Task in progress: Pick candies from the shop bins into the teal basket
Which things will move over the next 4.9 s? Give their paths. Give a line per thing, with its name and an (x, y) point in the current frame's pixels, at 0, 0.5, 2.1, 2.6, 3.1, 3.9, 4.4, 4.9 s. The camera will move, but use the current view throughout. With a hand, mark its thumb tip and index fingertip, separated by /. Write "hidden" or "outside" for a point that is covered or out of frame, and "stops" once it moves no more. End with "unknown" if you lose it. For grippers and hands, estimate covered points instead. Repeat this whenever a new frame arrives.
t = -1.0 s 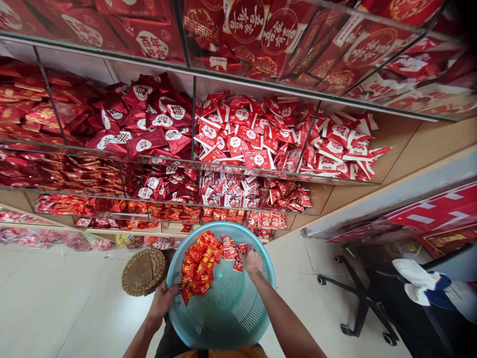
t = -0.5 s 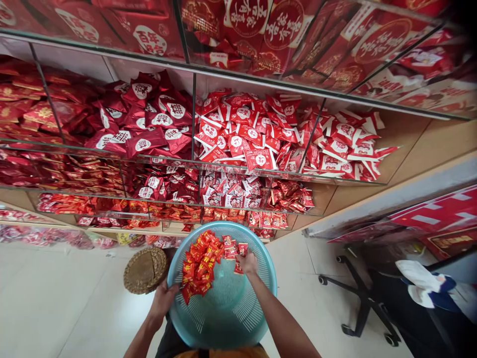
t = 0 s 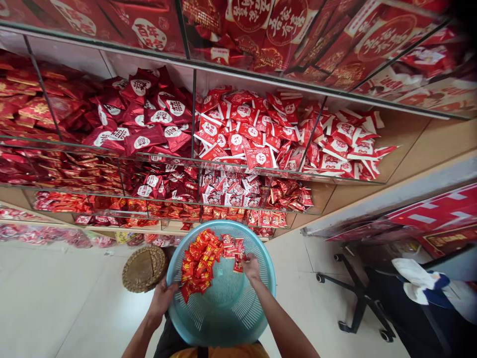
teal plastic basket: (221, 285) (221, 286) (220, 286) (220, 285) (220, 284) (227, 284) (221, 281) (223, 272)
left hand: (181, 285)/(181, 280) (179, 285)/(179, 284) (180, 284)/(178, 285) (179, 284)/(178, 283) (177, 284)/(175, 284) (185, 293)/(184, 292) (180, 286)/(180, 285) (184, 281)/(181, 284)

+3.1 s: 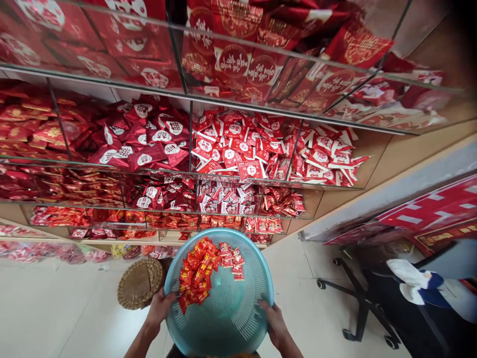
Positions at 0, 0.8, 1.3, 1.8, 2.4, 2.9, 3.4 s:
teal plastic basket: (219, 293) (226, 293) (220, 290) (221, 281) (222, 288) stops
small red-and-white candy packet: hidden hidden hidden hidden (263, 236) (237, 248) (236, 248)
left hand: (176, 295)/(174, 295) (184, 305)/(183, 304) (179, 297)/(179, 297) (183, 292)/(180, 295) stops
right hand: (260, 297)/(262, 294) (268, 291)/(268, 290) (271, 262)/(276, 255) (258, 229)/(264, 225) (262, 232)/(266, 230) (238, 255)/(243, 251) (237, 252)/(240, 248)

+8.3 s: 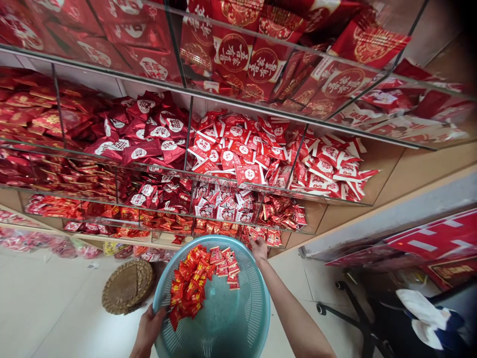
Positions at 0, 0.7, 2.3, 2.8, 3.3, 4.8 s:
small red-and-white candy packet: hidden hidden (274, 238) (222, 248) hidden hidden
right hand: (250, 234)/(256, 241) (221, 252)/(224, 257) (267, 236)/(275, 245) (219, 253)/(224, 258) unknown

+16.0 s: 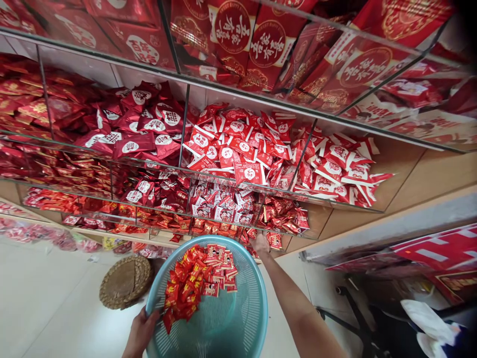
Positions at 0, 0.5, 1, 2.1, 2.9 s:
small red-and-white candy packet: hidden (253, 237) (239, 265) hidden hidden
right hand: (250, 239)/(254, 236) (252, 236)/(255, 233) (234, 278)/(231, 264) (219, 288)/(212, 281) (236, 302)/(229, 287)

